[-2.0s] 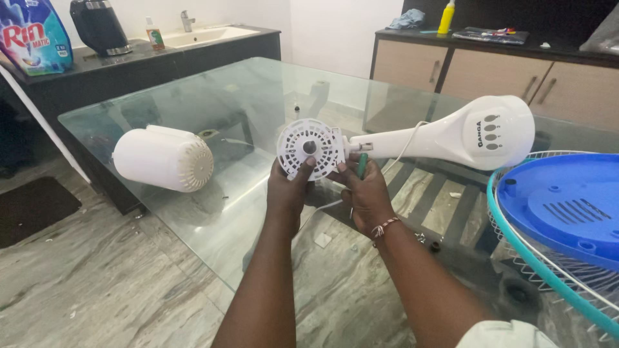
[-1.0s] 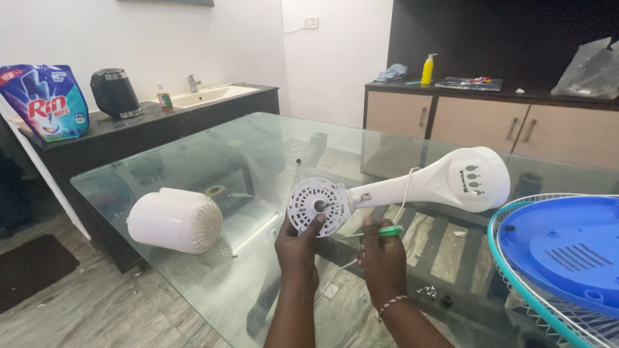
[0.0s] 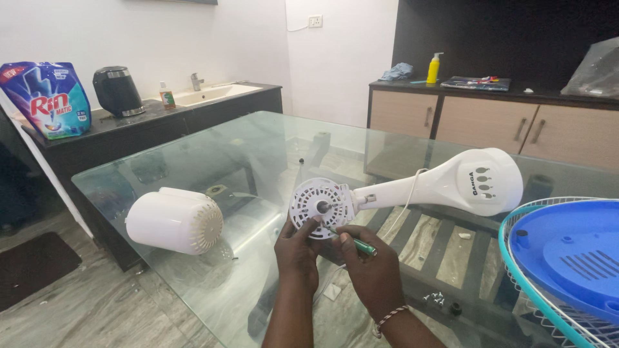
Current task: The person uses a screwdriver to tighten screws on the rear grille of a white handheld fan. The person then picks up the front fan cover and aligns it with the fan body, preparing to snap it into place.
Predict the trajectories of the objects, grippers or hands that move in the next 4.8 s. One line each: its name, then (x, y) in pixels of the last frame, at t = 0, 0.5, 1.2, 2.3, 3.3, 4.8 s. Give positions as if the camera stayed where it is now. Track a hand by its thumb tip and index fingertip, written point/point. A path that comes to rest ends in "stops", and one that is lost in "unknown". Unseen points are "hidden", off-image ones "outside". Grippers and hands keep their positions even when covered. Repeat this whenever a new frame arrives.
green-handled screwdriver: (353, 241) (357, 245) (350, 241) (332, 234) (338, 235) (337, 226)
left hand: (316, 218)/(306, 203) (314, 217)/(306, 205) (313, 216)/(304, 206) (311, 214)/(295, 209) stops
right hand: (343, 237)/(337, 230) (346, 238)/(340, 233) (338, 238)/(347, 238) (336, 231)/(341, 238) (344, 238)/(343, 237) (339, 226)/(346, 226)

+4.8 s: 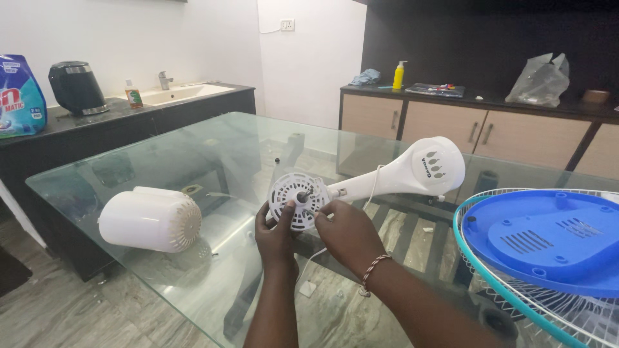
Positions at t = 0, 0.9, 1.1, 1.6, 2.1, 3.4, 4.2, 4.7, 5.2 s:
green-handled screwdriver: (315, 215) (330, 226) (331, 223) (328, 210) (307, 198) (330, 217) (317, 221) (304, 212) (301, 207)
left hand: (291, 204)/(273, 200) (277, 200)/(266, 200) (279, 202)/(267, 200) (296, 212)/(273, 196) (295, 212)/(272, 198) (296, 212)/(274, 198) (292, 213)/(271, 197) stops
right hand: (318, 213)/(324, 215) (324, 234)/(323, 216) (327, 233)/(326, 217) (328, 226)/(319, 213) (301, 217)/(297, 204) (322, 219)/(324, 212) (314, 224)/(318, 219) (306, 220)/(315, 220) (301, 213)/(308, 212)

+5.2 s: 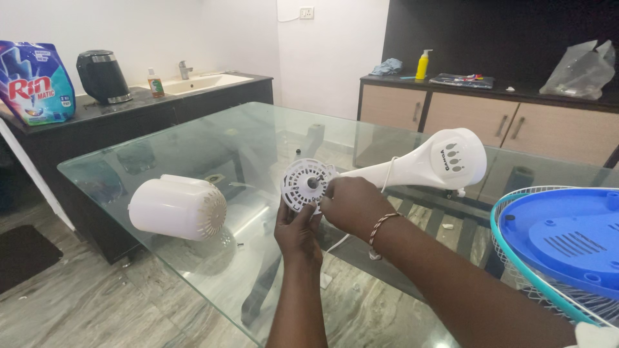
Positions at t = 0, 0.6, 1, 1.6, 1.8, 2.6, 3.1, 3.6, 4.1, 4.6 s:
green-handled screwdriver: (324, 196) hidden hidden hidden hidden (329, 194) (338, 193) (333, 193) (328, 193) (328, 206)
left hand: (313, 205)/(291, 189) (314, 205)/(292, 189) (314, 204)/(293, 190) (314, 205)/(293, 188) (315, 206)/(293, 189) (314, 204)/(294, 186) (315, 204)/(294, 187) (313, 202)/(294, 185) (309, 201)/(292, 188) (297, 201)/(278, 192)
right hand: (325, 202)/(331, 201) (330, 203)/(336, 198) (331, 199)/(341, 196) (326, 194)/(329, 193) (331, 193)/(335, 200) (329, 197)/(335, 206) (335, 202)/(344, 205) (321, 199)/(330, 194) (315, 202)/(325, 200) (325, 211)/(320, 194)

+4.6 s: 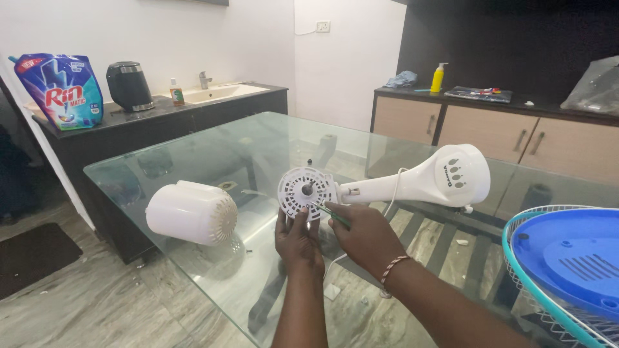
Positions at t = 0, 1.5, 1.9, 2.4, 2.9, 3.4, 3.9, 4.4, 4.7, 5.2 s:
green-handled screwdriver: (336, 217) (320, 210) hidden hidden hidden hidden hidden (333, 211) (335, 215) hidden
right hand: (333, 221)/(328, 205) (329, 216)/(324, 212) (322, 207)/(331, 211) (316, 218)/(325, 214) (325, 215)/(334, 217) (323, 197)/(314, 193) (331, 208)/(332, 211) (336, 207)/(336, 215) (340, 210)/(337, 217) (339, 219)/(342, 218)

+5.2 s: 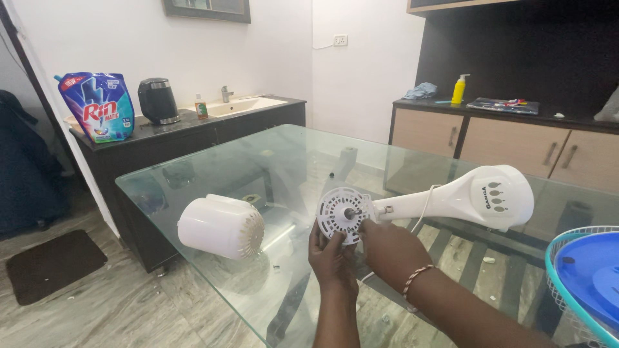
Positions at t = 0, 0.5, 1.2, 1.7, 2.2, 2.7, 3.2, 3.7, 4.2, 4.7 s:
green-handled screwdriver: hidden hidden hidden (367, 230) (381, 242) (374, 239) (368, 237) (367, 235) (380, 232) (372, 225)
left hand: (342, 233)/(323, 216) (342, 232)/(321, 216) (348, 234)/(325, 219) (348, 234)/(325, 217) (351, 236)/(326, 219) (349, 233)/(325, 217) (351, 232)/(327, 215) (353, 233)/(329, 216) stops
right hand: (367, 238)/(370, 237) (363, 234)/(366, 232) (368, 228)/(376, 236) (365, 232)/(371, 243) (371, 236)/(373, 243) (373, 236)/(376, 240) (368, 236)/(364, 243) (375, 242)/(364, 236) (376, 241)/(384, 238) (366, 235)/(372, 226)

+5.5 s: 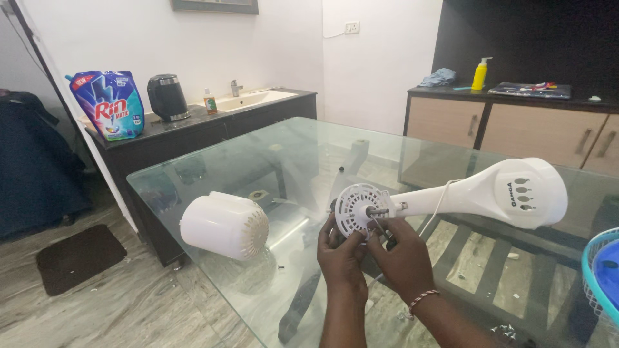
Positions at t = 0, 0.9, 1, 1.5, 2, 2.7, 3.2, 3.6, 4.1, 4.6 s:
white fan body with round motor grille: (449, 198) (446, 200) (446, 201) (446, 200) (446, 200) (444, 199) (445, 201) (452, 205) (457, 212) (462, 213)
green-handled screwdriver: (381, 228) (380, 234) (379, 233) (375, 235) (376, 238) (404, 223) (404, 226) (405, 225) (405, 223) (400, 224)
left hand: (362, 231)/(337, 214) (362, 234)/(335, 216) (361, 233)/(336, 216) (359, 233)/(335, 215) (360, 232)/(333, 215) (356, 232)/(331, 217) (348, 223)/(328, 218) (351, 221)/(333, 213) (350, 217)/(338, 211) (338, 214)/(339, 211)
right hand: (370, 234)/(373, 224) (367, 235)/(378, 233) (366, 234)/(378, 231) (364, 236)/(373, 231) (367, 239)/(373, 233) (389, 224)/(390, 226) (390, 221)/(386, 222) (386, 220)/(381, 225) (385, 220)/(383, 224) (383, 221)/(382, 229)

